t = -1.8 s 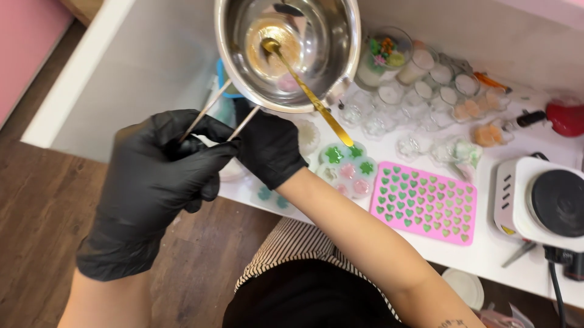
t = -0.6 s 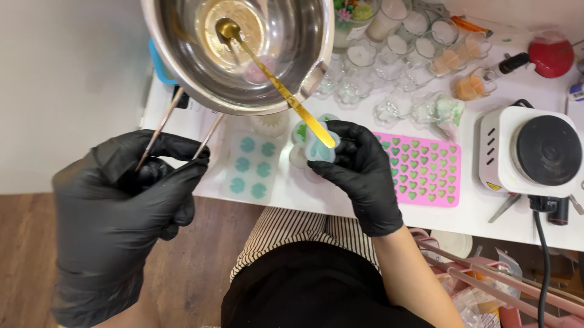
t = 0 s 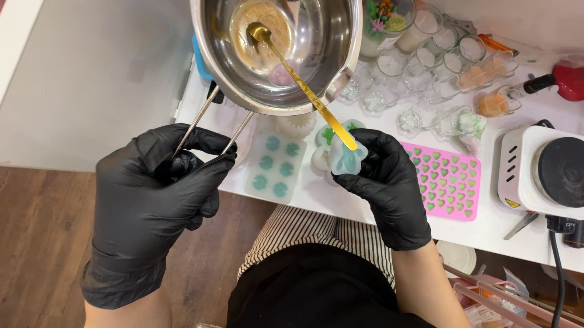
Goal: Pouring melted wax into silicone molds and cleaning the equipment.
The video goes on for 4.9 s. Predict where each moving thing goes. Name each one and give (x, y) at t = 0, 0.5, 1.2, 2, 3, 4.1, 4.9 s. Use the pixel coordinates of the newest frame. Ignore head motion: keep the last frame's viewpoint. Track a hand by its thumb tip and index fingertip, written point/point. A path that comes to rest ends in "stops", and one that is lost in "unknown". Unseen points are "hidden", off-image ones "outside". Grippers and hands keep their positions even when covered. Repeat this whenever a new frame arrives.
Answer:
stainless steel melting pot: (276, 50) (284, 64) (353, 134) (362, 137) (367, 140) (381, 142) (383, 141)
long gold spoon: (304, 87) (307, 108) (365, 181) (420, 164) (428, 167) (433, 171) (412, 170)
small pale blue silicone mold: (347, 158) (444, 165) (367, 195) stops
left hand: (224, 159)/(216, 139) (237, 184)/(232, 160) (291, 224)/(291, 198) (290, 212)/(290, 196) (273, 205)/(290, 186) (273, 199)/(294, 182) (278, 200)/(296, 184)
right hand: (340, 177)/(354, 135) (428, 183)/(456, 147) (355, 221)/(398, 178) (461, 183)/(452, 173) (463, 187)/(456, 171) (463, 190)/(457, 174) (434, 182)/(429, 166)

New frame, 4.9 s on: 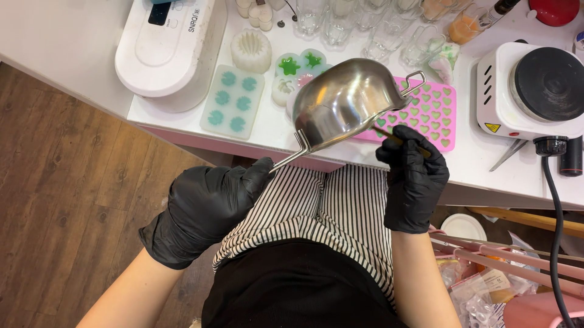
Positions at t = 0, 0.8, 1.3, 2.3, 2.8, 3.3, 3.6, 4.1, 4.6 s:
stainless steel melting pot: (347, 102) (345, 100) (343, 97) (342, 94) (343, 90) stops
long gold spoon: (391, 137) (385, 139) (379, 141) (384, 115) (386, 111) (379, 119) (384, 113) (396, 118) (384, 129)
left hand: (254, 175)/(268, 156) (249, 174)/(266, 154) (252, 171)/(268, 149) stops
right hand: (413, 144)/(407, 130) (415, 153)/(409, 141) (413, 152)/(406, 140) (411, 123)/(404, 111) (415, 114)/(403, 106) (413, 119)/(402, 112) (415, 118)/(409, 108) (429, 133)/(425, 120) (423, 138)/(416, 127)

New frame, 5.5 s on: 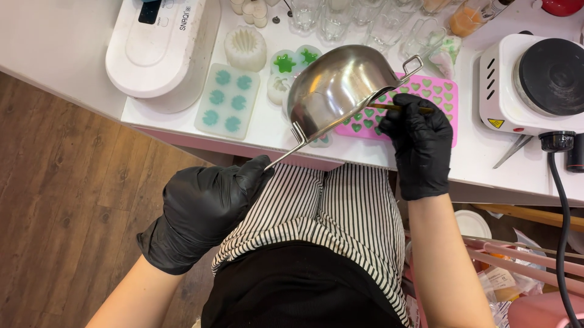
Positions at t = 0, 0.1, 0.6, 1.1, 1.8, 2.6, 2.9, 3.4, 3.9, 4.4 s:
stainless steel melting pot: (340, 89) (340, 90) (338, 92) (333, 93) (327, 95) (328, 96) (330, 95) (330, 100) stops
long gold spoon: (383, 107) (381, 109) (379, 118) (378, 131) (333, 151) (329, 162) (333, 164) (342, 156) (327, 161) (378, 114)
left hand: (260, 172)/(265, 152) (260, 173)/(264, 152) (258, 173)/(262, 154) (257, 176)/(260, 155) (254, 178)/(258, 157) (256, 178)/(258, 158) (256, 177)/(258, 161) (257, 179)/(262, 155) (254, 179)/(260, 157) (248, 181)/(259, 157)
right hand: (410, 108)/(402, 101) (405, 111)/(397, 104) (411, 123)/(404, 113) (414, 136)/(407, 128) (351, 194)/(343, 172) (356, 193)/(347, 180) (362, 195)/(352, 181) (363, 191)/(355, 175) (347, 192)/(341, 181) (426, 130)/(411, 117)

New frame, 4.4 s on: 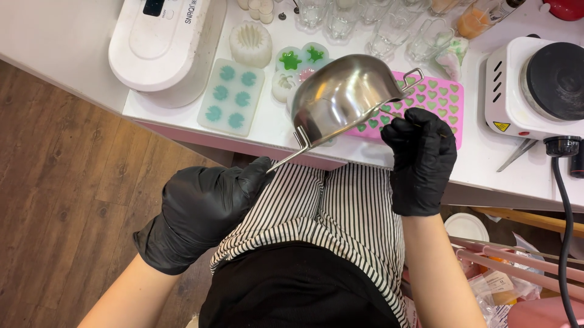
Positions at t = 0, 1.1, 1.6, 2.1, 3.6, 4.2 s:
stainless steel melting pot: (346, 97) (337, 94) (297, 74) (283, 76) (285, 80) (285, 82)
long gold spoon: (387, 113) (391, 136) (375, 155) (378, 161) (385, 163) (379, 160)
left hand: (256, 175)/(268, 151) (255, 171)/(262, 150) (249, 171)/(234, 150) (245, 177)/(235, 156) stops
right hand: (435, 131)/(420, 117) (438, 138)/(415, 135) (409, 165)/(407, 157) (409, 174)/(408, 166) (414, 171)/(408, 163) (408, 170)/(410, 168)

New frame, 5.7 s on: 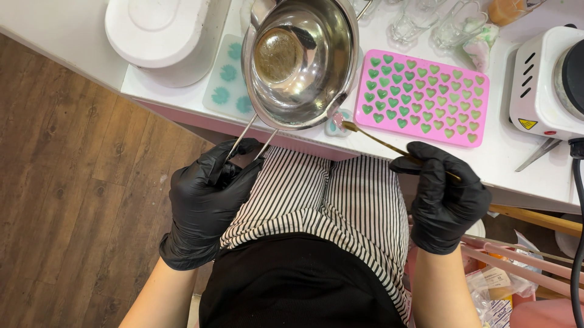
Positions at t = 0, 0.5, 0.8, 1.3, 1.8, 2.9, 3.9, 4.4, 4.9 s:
stainless steel melting pot: (300, 62) (308, 74) (384, 109) outside outside outside hidden hidden hidden
long gold spoon: (400, 150) (433, 152) (512, 186) outside outside hidden (440, 189) (459, 190) (471, 200)
small pale blue silicone mold: (339, 124) (339, 124) (339, 124) (339, 124) (339, 124) (344, 142) (333, 162) (346, 176) (356, 176)
left hand: (257, 168)/(245, 140) (261, 179)/(254, 151) (302, 202)/(305, 165) (463, 195)/(466, 173) (570, 172)/(565, 152) (357, 155)/(323, 124) (342, 182)/(323, 134) (353, 203)/(345, 143) (357, 204)/(349, 142)
right hand: (429, 160)/(420, 157) (499, 165)/(474, 162) (582, 218)/(551, 208) outside outside unknown

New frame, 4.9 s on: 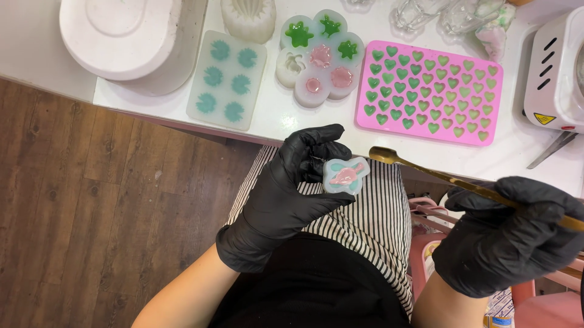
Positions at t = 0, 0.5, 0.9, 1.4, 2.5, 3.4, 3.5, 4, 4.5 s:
long gold spoon: (474, 189) (460, 202) (467, 197) (467, 196) (469, 195) (454, 196) (452, 200) (418, 134) (407, 75)
small pale blue silicone mold: (345, 176) (348, 176) (343, 176) (342, 176) (349, 179) (347, 158) (346, 156) (268, 117) (119, 54)
left hand: (349, 201)/(339, 132) (353, 203)/(341, 132) (350, 203)/(339, 132) (349, 203)/(338, 131) (352, 207)/(343, 133) (351, 177)/(327, 123) (353, 177)/(325, 121) (298, 144)/(243, 76) (167, 83)/(94, 27)
right hand: (541, 211)/(505, 204) (529, 225)/(502, 214) (541, 221)/(498, 214) (539, 224)/(506, 213) (553, 223)/(503, 211) (517, 230)/(488, 217) (514, 235)/(487, 220) (512, 179)/(468, 149) (498, 113)/(452, 85)

